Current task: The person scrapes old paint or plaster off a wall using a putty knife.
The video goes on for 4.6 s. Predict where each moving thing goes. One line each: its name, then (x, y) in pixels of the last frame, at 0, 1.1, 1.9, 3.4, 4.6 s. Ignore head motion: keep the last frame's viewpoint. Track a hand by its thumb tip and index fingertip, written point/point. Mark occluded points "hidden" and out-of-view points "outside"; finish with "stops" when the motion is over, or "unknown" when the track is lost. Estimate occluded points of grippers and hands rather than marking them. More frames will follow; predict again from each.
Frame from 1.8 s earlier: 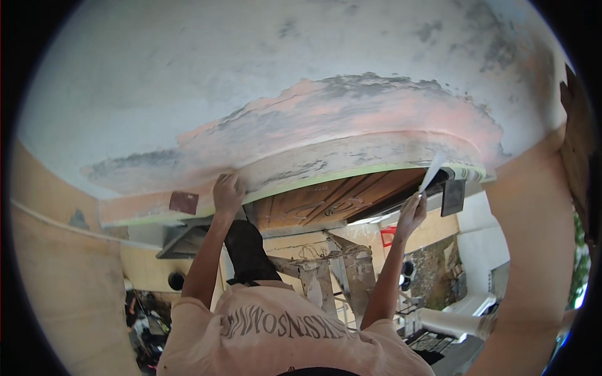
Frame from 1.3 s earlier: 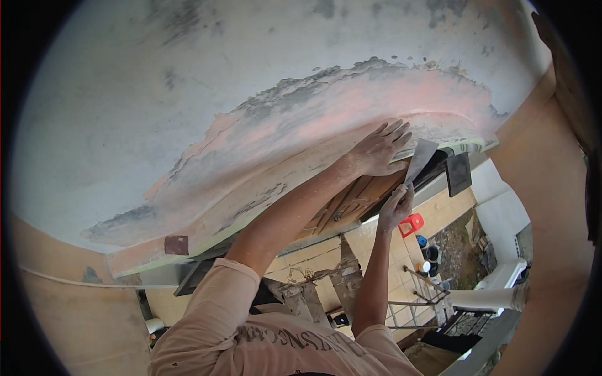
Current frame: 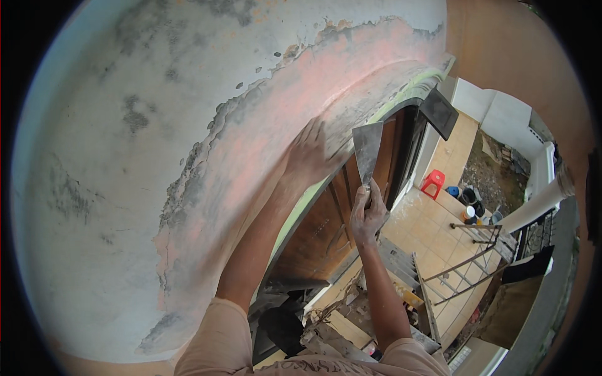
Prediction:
putty knife with wooden handle: (366, 171) (350, 173) (342, 173) (338, 172) (313, 178)
left hand: (342, 154)/(320, 123) (243, 266)/(239, 251) (286, 233)/(267, 197) (271, 256)/(255, 233) (170, 108)/(172, 59)
right hand: (362, 188)/(369, 177) (350, 190)/(355, 178) (344, 191)/(347, 179) (339, 188)/(343, 176) (319, 197)/(328, 176)

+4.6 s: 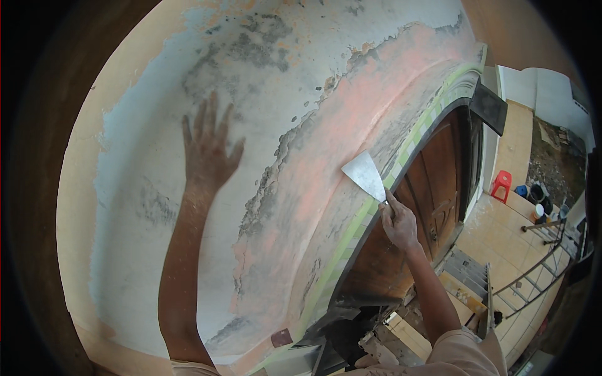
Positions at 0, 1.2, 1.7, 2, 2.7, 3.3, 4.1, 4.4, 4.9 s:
putty knife with wooden handle: (376, 191) (374, 142) (354, 128) (355, 125) (353, 129) (355, 133) (354, 133) (356, 133) (358, 129)
left hand: (245, 143)/(239, 106) (304, 122)/(301, 92) (331, 116)/(331, 99) stops
right hand: (383, 207)/(389, 188) (379, 170)/(379, 143) (356, 149)/(354, 130) (356, 154)/(353, 126) (356, 151)/(359, 132) (373, 136)/(364, 140) (365, 144)/(367, 137) (370, 142)/(384, 133) (372, 137)/(387, 128)

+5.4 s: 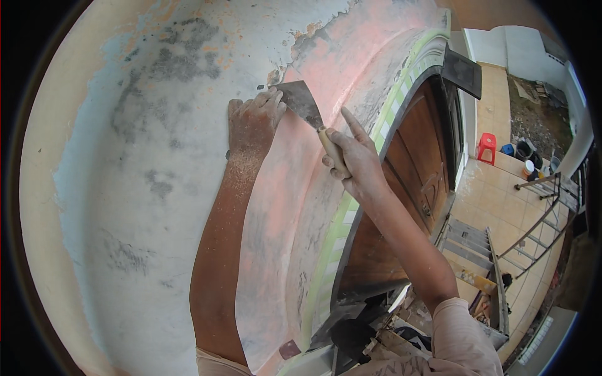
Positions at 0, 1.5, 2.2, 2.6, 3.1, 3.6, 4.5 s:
left hand: (282, 104)/(279, 93) (286, 107)/(282, 96) (283, 107)/(279, 97) (281, 108)/(276, 97) (280, 102)/(275, 92) (280, 101)/(275, 90) (285, 119)/(278, 107)
right hand: (334, 129)/(348, 114) (336, 132)/(350, 117) (331, 134)/(346, 119) (329, 134)/(344, 120) (327, 130)/(342, 116) (327, 128)/(347, 113) (328, 144)/(338, 123)

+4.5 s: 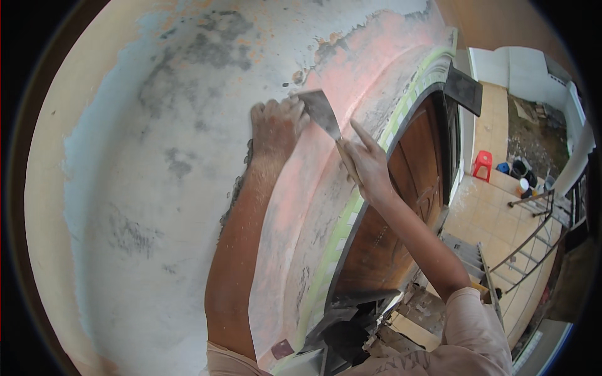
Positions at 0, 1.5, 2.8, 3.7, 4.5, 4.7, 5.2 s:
putty knife with wooden handle: (333, 132) outside outside outside outside outside outside
left hand: (303, 119)/(298, 107) outside outside outside/(283, 371) outside outside/(305, 375) (306, 375)/(309, 375)
right hand: (344, 144)/(352, 127) outside/(313, 352) outside/(301, 363) (193, 305)/(159, 292) (134, 231)/(105, 212) (132, 235)/(103, 217) (145, 247)/(117, 228)

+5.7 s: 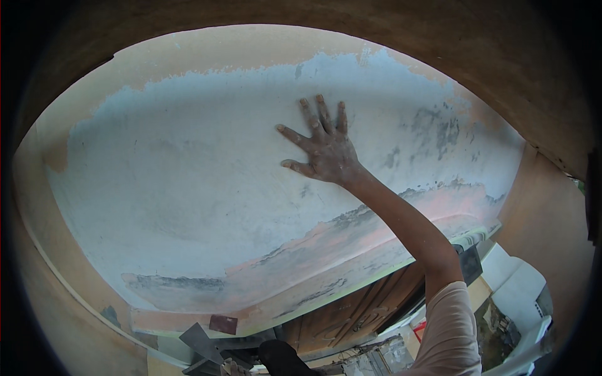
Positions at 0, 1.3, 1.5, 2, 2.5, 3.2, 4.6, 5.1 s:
putty knife with wooden handle: (212, 352) (208, 338) (206, 315) (199, 243) (202, 179) (188, 192) (236, 183) (249, 180)
left hand: (232, 362)/(229, 361) (227, 349)/(223, 347) (224, 330)/(222, 327) (207, 260)/(205, 257) (221, 196)/(210, 173) (211, 197)/(205, 201) (245, 197)/(236, 188) (255, 191)/(246, 179)

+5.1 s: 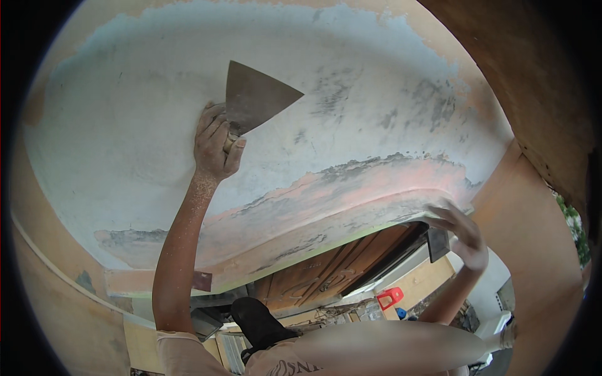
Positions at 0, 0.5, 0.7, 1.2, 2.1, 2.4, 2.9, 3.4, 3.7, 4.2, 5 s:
putty knife with wooden handle: (243, 120) (252, 119) (250, 114) (270, 146) (289, 288) (273, 291) (266, 304) (262, 311) (258, 316) (204, 277) (200, 86)
left hand: (248, 133)/(238, 119) (249, 133)/(237, 120) (251, 132)/(239, 114) (275, 177)/(261, 178) (270, 296)/(264, 287) (261, 291)/(255, 277) (259, 294)/(258, 292) (252, 308)/(254, 294) (248, 307)/(255, 293) (231, 256)/(232, 240) (243, 100)/(221, 82)
right hand: (454, 251)/(445, 205) (424, 249)/(415, 230) (401, 259)/(389, 239) (327, 275)/(335, 243) (294, 282)/(290, 279) (280, 283)/(275, 280) (269, 306)/(263, 297) (265, 305)/(259, 299) (262, 304)/(256, 305) (267, 287)/(259, 268) (301, 138)/(317, 112)

